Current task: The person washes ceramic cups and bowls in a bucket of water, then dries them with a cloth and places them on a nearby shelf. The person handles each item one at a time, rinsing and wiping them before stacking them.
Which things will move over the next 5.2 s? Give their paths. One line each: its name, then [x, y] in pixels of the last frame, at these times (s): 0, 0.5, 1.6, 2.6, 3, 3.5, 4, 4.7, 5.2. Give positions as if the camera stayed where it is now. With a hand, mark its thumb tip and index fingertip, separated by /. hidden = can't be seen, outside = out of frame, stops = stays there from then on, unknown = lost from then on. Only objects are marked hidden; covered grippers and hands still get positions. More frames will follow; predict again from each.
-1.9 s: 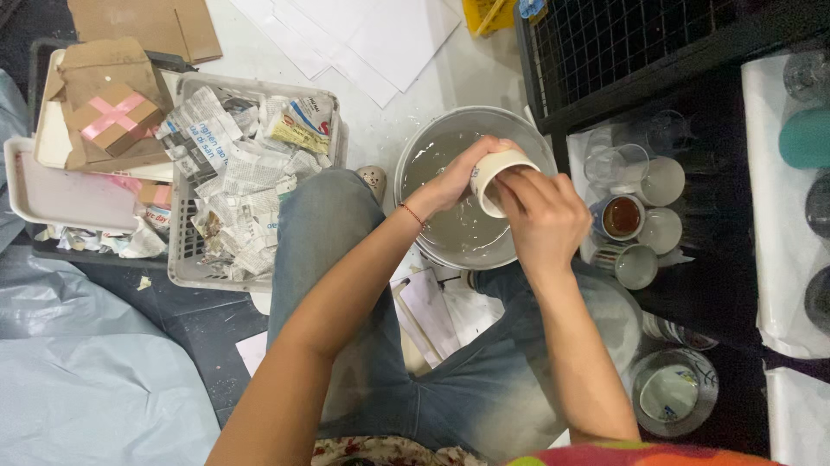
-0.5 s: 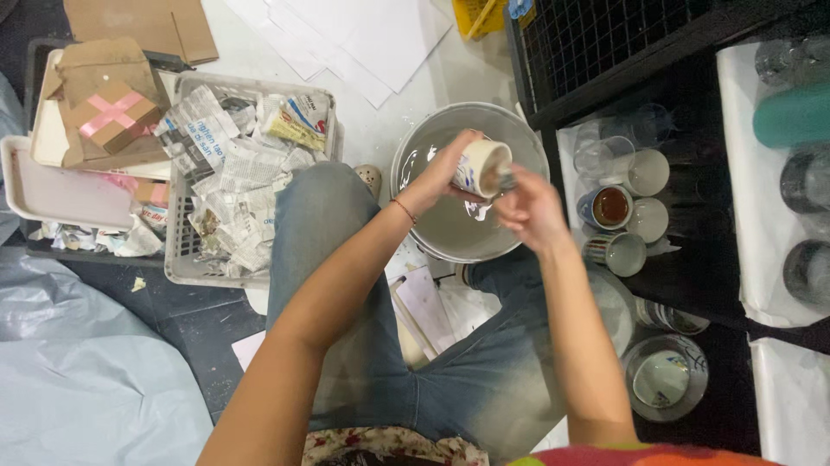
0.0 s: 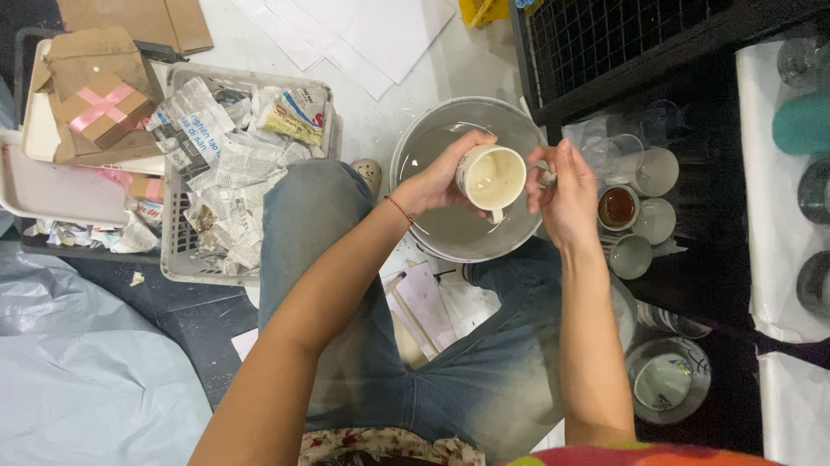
white mug with blue pattern: [490, 177] [492, 184] [460, 166] [456, 190] [453, 205] [452, 209] [447, 177] [444, 188] [451, 194]
small gray crumpled scrap: [545, 173] hidden [475, 136] [372, 128] stops
left hand: [488, 133]/[509, 171] [492, 139]/[505, 171] [475, 184]/[438, 148] [472, 202]/[433, 172] [447, 196]/[445, 200] [446, 191]/[447, 186] [440, 154]/[455, 165] [451, 165]/[455, 171] [458, 170]/[461, 179]
right hand: [568, 147]/[545, 165] [551, 141]/[535, 189] [452, 135]/[460, 129] [461, 212]/[461, 194] [456, 204]/[460, 187] [458, 203]/[465, 196] [437, 189]/[444, 166] [431, 206]/[430, 192] [432, 210]/[438, 201]

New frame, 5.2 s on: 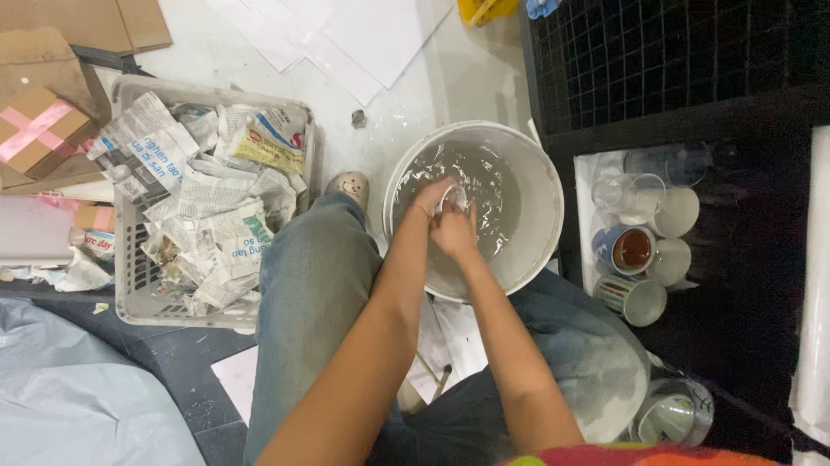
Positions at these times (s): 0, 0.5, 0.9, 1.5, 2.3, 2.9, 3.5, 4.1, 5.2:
white mug with blue pattern: [454, 199] [477, 203] [495, 198] [510, 235] [491, 217] [460, 214] [456, 212] [453, 208] [466, 213]
left hand: [462, 172]/[464, 181] [493, 193]/[470, 193] [490, 226]/[508, 187] [530, 239]/[538, 231] [497, 191]/[479, 199] [460, 186]/[449, 191] [450, 179]/[463, 187] [448, 177]/[467, 186] [485, 186]/[480, 187]
right hand: [432, 219]/[439, 207] [495, 179]/[479, 184] [510, 184]/[486, 177] [528, 209]/[506, 212] [501, 204]/[486, 206] [476, 202]/[473, 196] [468, 197]/[454, 195] [458, 199]/[462, 191] [484, 184]/[474, 186]

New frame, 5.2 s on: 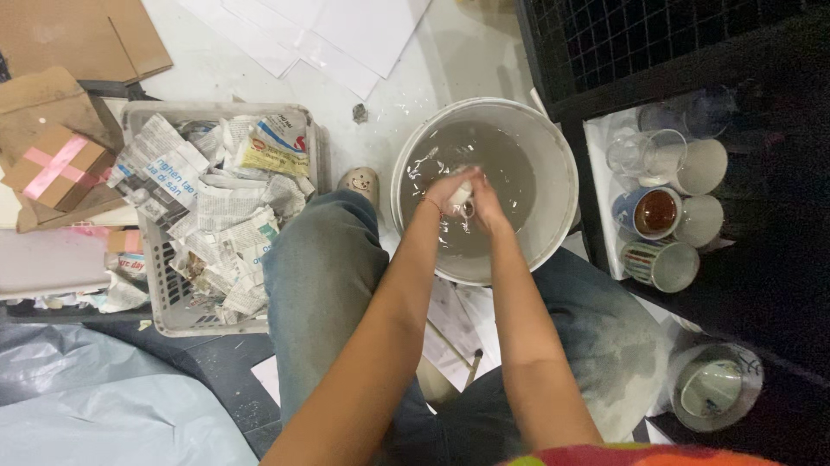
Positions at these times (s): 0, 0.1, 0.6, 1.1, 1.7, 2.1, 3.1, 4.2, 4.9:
white mug with blue pattern: [460, 197] [466, 190] [482, 178] [460, 180] [442, 225] outside outside outside outside
left hand: [474, 167]/[472, 169] [484, 169]/[478, 181] [486, 147]/[473, 165] [473, 172]/[444, 163] [411, 172]/[436, 158] outside outside outside outside
right hand: [474, 165]/[467, 169] [473, 172]/[462, 183] [502, 158]/[478, 163] [460, 213]/[501, 188] [455, 313]/[484, 280] outside outside outside outside

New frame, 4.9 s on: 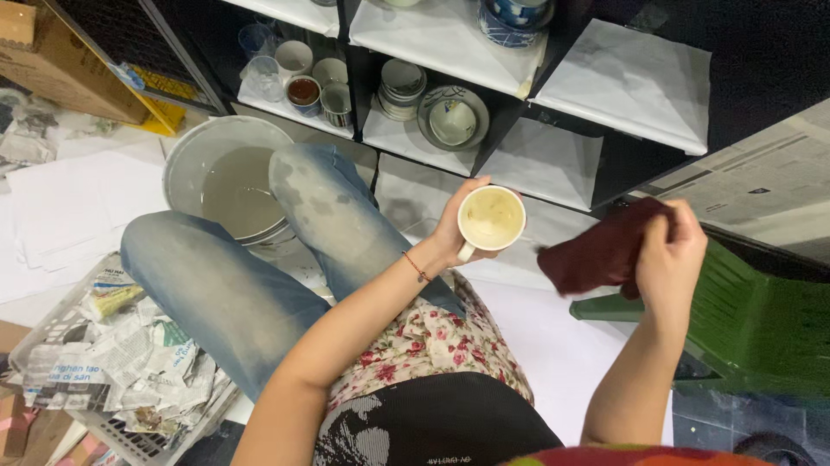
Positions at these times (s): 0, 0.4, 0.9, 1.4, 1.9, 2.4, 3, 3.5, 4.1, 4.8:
white mug with blue pattern: [490, 219] [504, 239] [476, 253] [482, 223] [468, 215] [429, 199] [385, 218] [360, 223] [379, 193] [427, 189]
maroon cloth: [603, 251] [588, 234] [496, 254] [483, 264] [506, 186] [465, 248] [412, 239] [398, 257] [406, 244] [451, 223]
left hand: [486, 175]/[519, 198] [495, 202]/[509, 234] [492, 220]/[497, 229] [460, 199]/[465, 192] [475, 250]/[449, 186] [422, 215]/[419, 186] [404, 208]/[408, 164] [418, 239]/[420, 204] [421, 220]/[424, 188] [414, 191]/[421, 174]
right hand: [657, 210]/[647, 217] [614, 206]/[595, 204] [513, 239]/[486, 204] [488, 211]/[484, 190] [511, 217]/[505, 170] [484, 263]/[496, 249] [422, 246]/[423, 212] [368, 286]/[398, 221] [390, 252]/[409, 232] [465, 197]/[463, 177]

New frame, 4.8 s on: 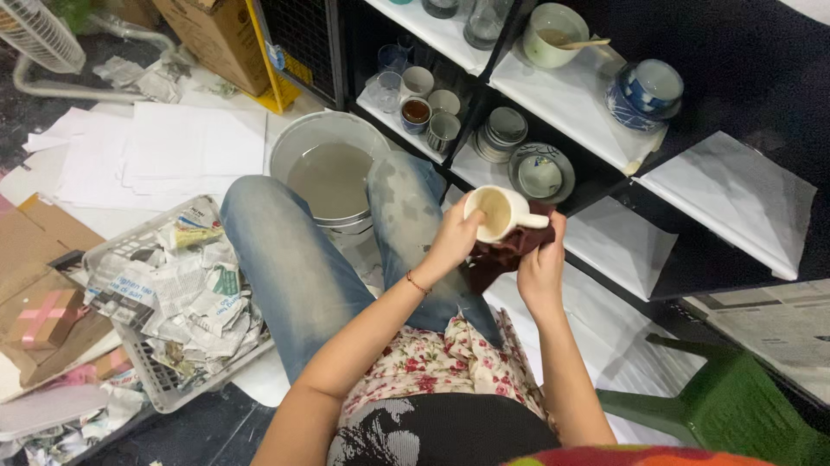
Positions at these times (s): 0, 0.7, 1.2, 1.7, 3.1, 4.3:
white mug with blue pattern: [497, 214] [558, 127] [602, 48] [569, 19] [549, 0] [549, 0]
maroon cloth: [511, 249] [564, 212] [564, 156] [554, 136] [685, 172] [698, 159]
small blue and white bowl: [652, 85] [652, 85] [652, 85] [652, 85] [652, 85] outside
pale green bowl with wooden spoon: [554, 36] [554, 36] outside outside outside outside
left hand: [481, 213]/[489, 201] [543, 122]/[538, 146] [546, 63]/[555, 69] [543, 67]/[544, 60] [657, 159]/[650, 112] [641, 118]/[658, 96]
right hand: [533, 228]/[537, 210] [576, 184]/[574, 171] [589, 125]/[595, 126] [568, 102]/[581, 91] [727, 153]/[731, 147] [673, 114]/[679, 118]

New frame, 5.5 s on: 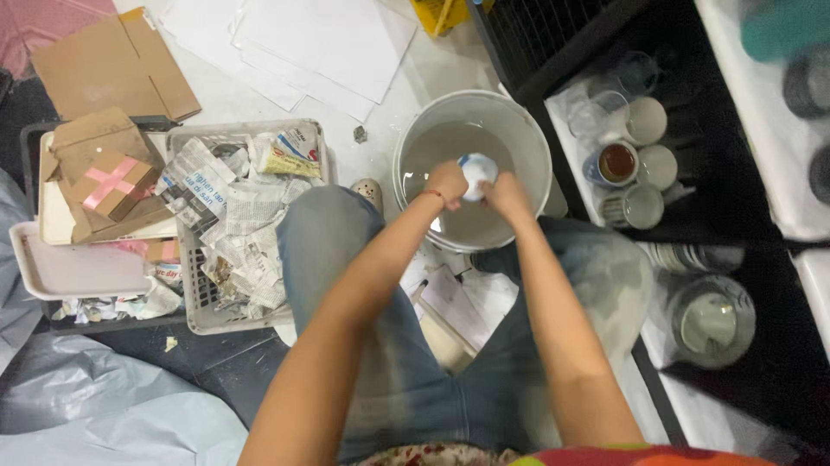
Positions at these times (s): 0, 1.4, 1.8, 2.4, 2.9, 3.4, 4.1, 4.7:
small blue and white bowl: [476, 176] [453, 183] [455, 178] [456, 178] [458, 173] [468, 174] [461, 161] [488, 205]
left hand: [457, 185]/[459, 193] [440, 181]/[439, 178] [443, 178]/[443, 177] [455, 166]/[449, 164] [447, 173]/[447, 175] [468, 163]/[468, 151] [435, 139]/[452, 135] [463, 153]/[479, 166]
right hand: [478, 185]/[486, 187] [462, 190]/[466, 195] [470, 176]/[473, 173] [459, 194]/[462, 197] [468, 183]/[470, 179] [474, 178]/[477, 166] [466, 186]/[479, 150] [484, 266]/[488, 234]

